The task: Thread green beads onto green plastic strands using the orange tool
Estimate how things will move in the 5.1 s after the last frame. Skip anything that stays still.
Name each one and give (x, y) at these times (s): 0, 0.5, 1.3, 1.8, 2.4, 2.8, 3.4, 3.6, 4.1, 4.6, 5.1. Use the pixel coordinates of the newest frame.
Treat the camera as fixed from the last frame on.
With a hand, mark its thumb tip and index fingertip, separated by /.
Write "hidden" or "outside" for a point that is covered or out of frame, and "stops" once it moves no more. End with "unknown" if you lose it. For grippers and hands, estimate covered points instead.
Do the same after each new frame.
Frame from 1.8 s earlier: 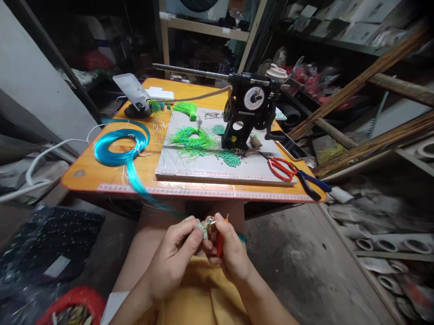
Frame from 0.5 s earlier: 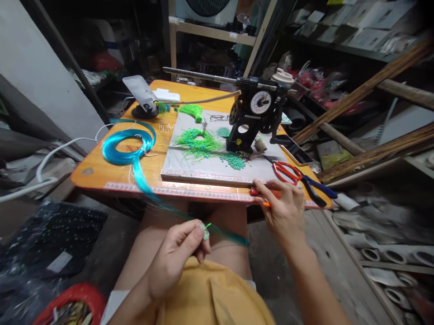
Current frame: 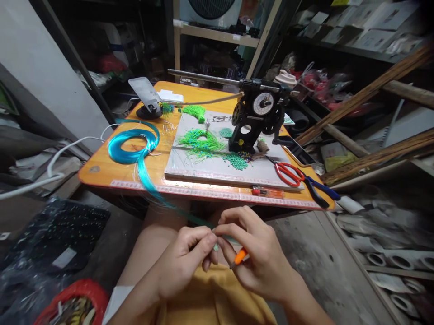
orange needle tool: (241, 255) (244, 243) (238, 243) (230, 242) (235, 241) (233, 238) (268, 111) (266, 101) (250, 140) (278, 230) (223, 257)
green plastic strand: (213, 227) (216, 231) (210, 234) (205, 232) (205, 228) (202, 228) (234, 118) (234, 116) hidden hidden hidden
left hand: (220, 233)/(215, 264) (212, 229)/(211, 230) (209, 235)/(208, 242) (202, 231)/(201, 239) (193, 229)/(194, 234) (191, 227)/(190, 230) (184, 207)/(184, 207) (179, 203)/(183, 208) (184, 221)/(186, 228) (195, 228)/(188, 239) (184, 234)/(184, 241)
right hand: (228, 243)/(213, 236) (223, 235)/(223, 240) (216, 237)/(215, 244) (211, 234)/(209, 242) (210, 232)/(206, 233) (212, 227)/(207, 230) (241, 105)/(244, 116) (241, 97)/(244, 108) (231, 133)/(228, 129) (251, 215)/(254, 231) (207, 245)/(202, 255)

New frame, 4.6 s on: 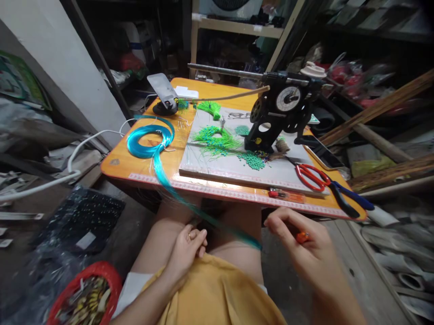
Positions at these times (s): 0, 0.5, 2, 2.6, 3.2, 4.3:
orange needle tool: (301, 237) (237, 259) (274, 253) (242, 255) (229, 151) (254, 225)
left hand: (207, 226)/(200, 236) (196, 231)/(196, 237) (162, 222)/(160, 231) (220, 253)/(227, 250) (199, 220)/(200, 227) (222, 204)/(214, 209)
right hand: (270, 219)/(272, 236) (220, 245)/(215, 254) (252, 244)/(251, 261) (222, 247)/(236, 266) (225, 151)/(224, 154) (251, 213)/(240, 212)

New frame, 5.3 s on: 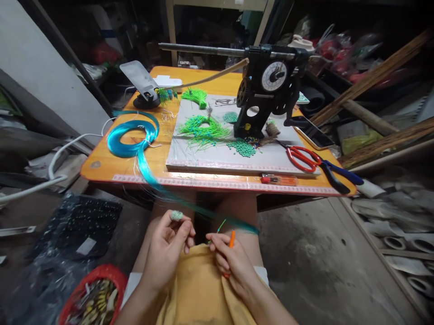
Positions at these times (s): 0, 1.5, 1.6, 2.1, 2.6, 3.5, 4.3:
orange needle tool: (232, 242) (265, 228) (265, 226) (263, 225) (255, 224) stops
green plastic strand: (221, 226) (257, 221) (259, 221) (253, 222) (245, 220) (250, 224) (249, 224)
left hand: (192, 220)/(188, 224) (226, 224)/(227, 236) (228, 225)/(224, 236) (232, 223)/(230, 241) (236, 226)/(231, 241) (235, 226)/(229, 242) (234, 225)/(226, 241)
right hand: (213, 232)/(206, 235) (239, 221)/(236, 211) (239, 222)/(237, 213) (238, 219)/(238, 214) (233, 217)/(232, 220) (232, 217)/(232, 224) (232, 217)/(233, 225)

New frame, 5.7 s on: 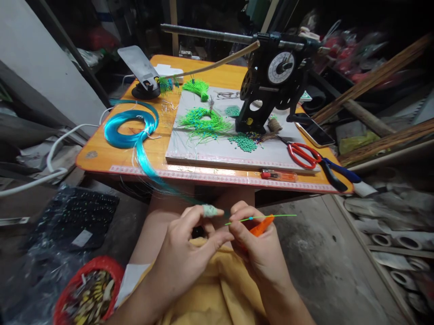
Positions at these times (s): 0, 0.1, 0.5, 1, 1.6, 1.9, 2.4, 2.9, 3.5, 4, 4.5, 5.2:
green plastic strand: (260, 218) (260, 216) (258, 219) (257, 221) (256, 221) (257, 221) (252, 221) (254, 221) (256, 221) (243, 224) (237, 218) (240, 216)
left hand: (224, 230)/(222, 218) (222, 233)/(217, 215) (215, 228)/(215, 222) (213, 228)/(210, 236) (216, 228)/(217, 234) (213, 227)/(213, 226) (212, 228)/(211, 231) (210, 227)/(207, 229) (208, 224)/(208, 223) (213, 222)/(207, 235) (223, 226)/(220, 225) (221, 229)/(222, 217)
right hand: (229, 221)/(232, 228) (229, 221)/(232, 227) (228, 222)/(228, 228) (225, 223)/(224, 228) (222, 226)/(222, 230) (224, 224)/(224, 228) (221, 223)/(222, 228) (220, 222)/(222, 226) (219, 223)/(222, 228) (222, 228)/(219, 222) (231, 218)/(227, 219) (229, 215)/(224, 222)

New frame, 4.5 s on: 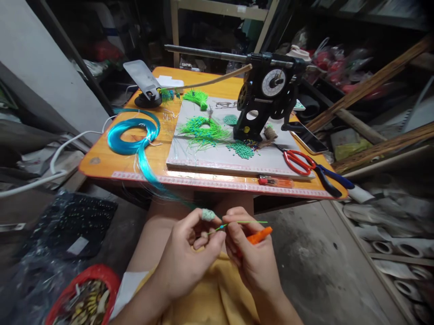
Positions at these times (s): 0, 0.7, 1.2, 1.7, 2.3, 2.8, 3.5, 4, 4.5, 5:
orange needle tool: (258, 237) (254, 235) (254, 165) (248, 172) (260, 220) (255, 222) (271, 227) (274, 225) (263, 232) (254, 234)
green plastic strand: (235, 223) (237, 221) (211, 207) (205, 210) (221, 232) (221, 231) (225, 231) (224, 230) (213, 228) (210, 223)
small green bead: hidden hidden hidden hidden (233, 223) (228, 226) (221, 232) hidden hidden hidden
left hand: (221, 231)/(219, 230) (219, 234)/(220, 222) (205, 207)/(208, 211) (202, 209)/(198, 221) (215, 231)/(207, 244) (215, 230)/(206, 242) (218, 232)/(220, 237) (218, 225)/(224, 228) (213, 222)/(208, 207) (215, 222)/(203, 197)
right hand: (229, 223)/(225, 224) (227, 220)/(222, 227) (241, 162)/(233, 160) (234, 165)/(228, 167) (229, 226)/(241, 211) (224, 231)/(236, 215) (240, 229)/(238, 229) (246, 226)/(244, 228) (227, 239)/(233, 228) (216, 243)/(229, 233)

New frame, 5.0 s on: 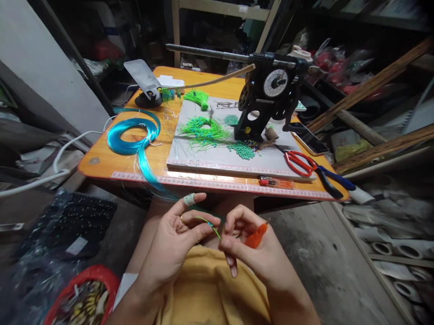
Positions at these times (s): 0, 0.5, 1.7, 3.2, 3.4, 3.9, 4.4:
orange needle tool: (256, 237) (257, 236) (240, 252) (256, 247) (254, 246) (251, 244) (254, 247)
green plastic strand: (211, 225) (211, 225) (208, 226) (224, 217) (222, 217) (222, 222) (218, 228)
left hand: (216, 223)/(204, 198) (215, 224)/(202, 196) (204, 225)/(197, 188) (214, 224)/(217, 226) (220, 227)/(226, 228) (214, 227)/(220, 232) (216, 226)/(209, 233)
right hand: (217, 245)/(231, 235) (217, 249)/(231, 235) (222, 227)/(212, 225) (236, 227)/(231, 228) (232, 230)/(225, 233) (229, 228)/(228, 234) (227, 234)/(224, 239)

